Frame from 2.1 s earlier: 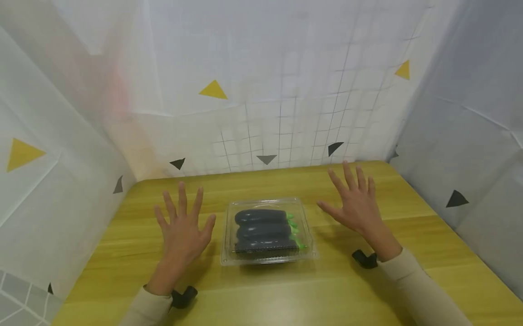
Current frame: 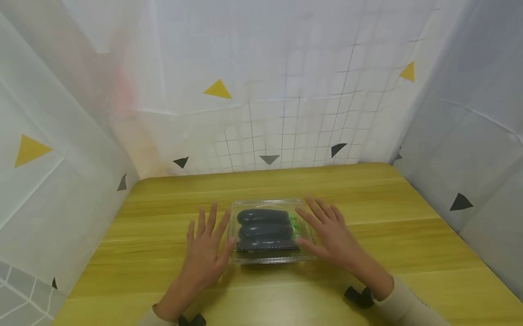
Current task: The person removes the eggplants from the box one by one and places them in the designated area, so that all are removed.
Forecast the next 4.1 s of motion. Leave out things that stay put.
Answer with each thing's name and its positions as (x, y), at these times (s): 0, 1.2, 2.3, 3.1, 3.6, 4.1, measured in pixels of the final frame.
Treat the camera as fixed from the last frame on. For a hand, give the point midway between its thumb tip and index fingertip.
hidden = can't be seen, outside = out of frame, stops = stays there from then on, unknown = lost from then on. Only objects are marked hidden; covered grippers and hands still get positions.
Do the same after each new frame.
left hand: (237, 225) (248, 242) stops
right hand: (301, 225) (300, 240) (302, 237) (303, 239) stops

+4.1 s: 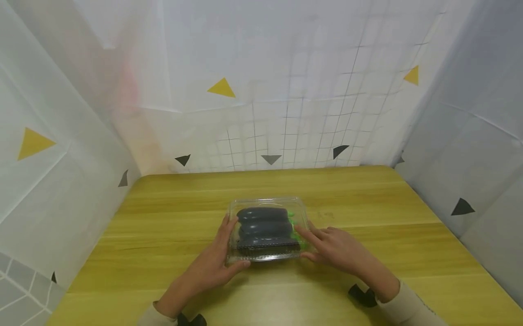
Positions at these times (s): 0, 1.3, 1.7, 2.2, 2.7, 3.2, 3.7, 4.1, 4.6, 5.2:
clear plastic clamshell box: (268, 229) (268, 228) (267, 228) (268, 228) (269, 227) (268, 226) (270, 225) (269, 223) (267, 218) (268, 215)
left hand: (248, 239) (249, 236) (245, 236) (239, 234) (236, 234) (236, 232) (241, 234) (239, 234) stops
right hand: (303, 242) (309, 237) (310, 238) (310, 239) (310, 239) (310, 232) (314, 217) (315, 205) (313, 194) (309, 193)

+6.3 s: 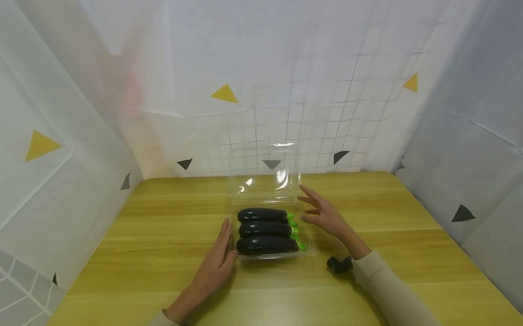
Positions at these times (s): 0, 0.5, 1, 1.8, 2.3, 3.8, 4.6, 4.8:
right hand: (306, 201) (306, 203) (305, 204) (306, 205) (306, 201) (281, 246) (280, 242) (280, 241)

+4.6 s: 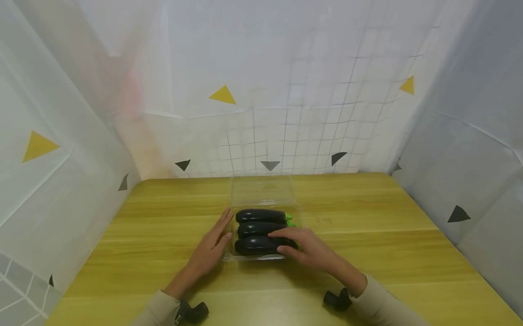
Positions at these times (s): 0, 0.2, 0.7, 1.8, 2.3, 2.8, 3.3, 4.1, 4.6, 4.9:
dark purple eggplant: (266, 244) (267, 243) (270, 234) (275, 221) (283, 214) (288, 208) (293, 200) (300, 191) (304, 187) (307, 185)
right hand: (279, 243) (279, 242) (280, 236) (286, 222) (292, 215) (296, 208) (302, 200) (309, 191) (315, 186) (316, 184)

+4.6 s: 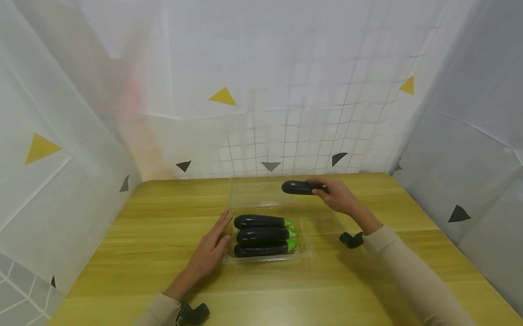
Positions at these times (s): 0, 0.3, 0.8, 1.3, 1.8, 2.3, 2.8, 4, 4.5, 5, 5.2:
dark purple eggplant: (305, 187) (307, 186) (311, 184) (313, 183) (315, 182) (315, 181) (314, 184) stops
right hand: (315, 187) (316, 184) (320, 182) (322, 180) (325, 179) (326, 179) (324, 182) (324, 185) (325, 184) (327, 182) (327, 179)

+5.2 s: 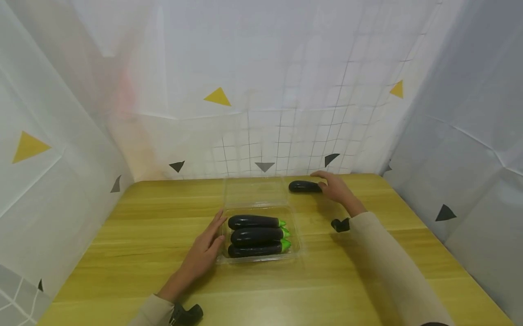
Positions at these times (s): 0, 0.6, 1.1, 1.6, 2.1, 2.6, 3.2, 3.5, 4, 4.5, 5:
right hand: (320, 179) (315, 179) (308, 181) (300, 186) (292, 189) (282, 198) (270, 214) (268, 221) (264, 229) (262, 234) (261, 234)

